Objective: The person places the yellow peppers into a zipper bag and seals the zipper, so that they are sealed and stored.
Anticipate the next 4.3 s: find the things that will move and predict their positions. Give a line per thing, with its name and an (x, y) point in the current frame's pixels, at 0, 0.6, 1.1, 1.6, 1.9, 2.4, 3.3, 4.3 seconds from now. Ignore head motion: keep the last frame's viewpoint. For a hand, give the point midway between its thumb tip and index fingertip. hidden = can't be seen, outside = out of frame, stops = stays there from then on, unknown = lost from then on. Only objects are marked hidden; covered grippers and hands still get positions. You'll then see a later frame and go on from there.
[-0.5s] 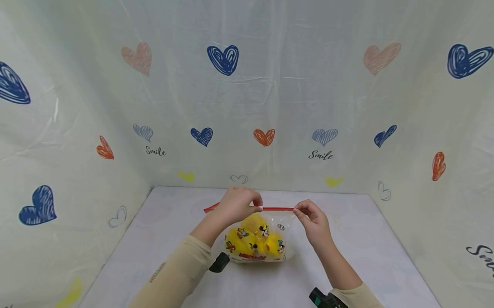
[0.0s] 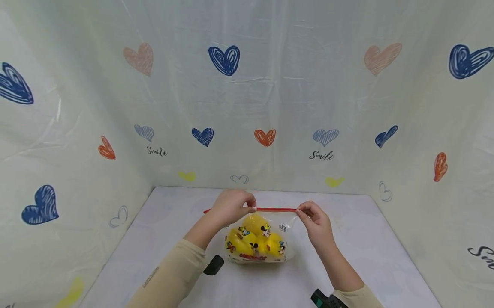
left hand: (252, 213) (242, 212) (234, 211) (226, 211) (222, 210) (215, 210) (209, 212) (231, 237)

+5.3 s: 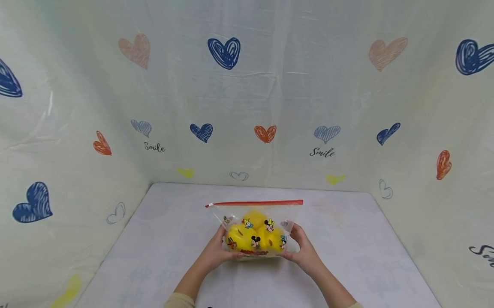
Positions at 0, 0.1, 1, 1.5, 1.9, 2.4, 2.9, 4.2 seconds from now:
left hand: (235, 237) (236, 237) (239, 238) (240, 231) (244, 228) (244, 222) (247, 224) unknown
right hand: (280, 238) (278, 239) (273, 237) (276, 234) (280, 231) (283, 224) (285, 226) (279, 225)

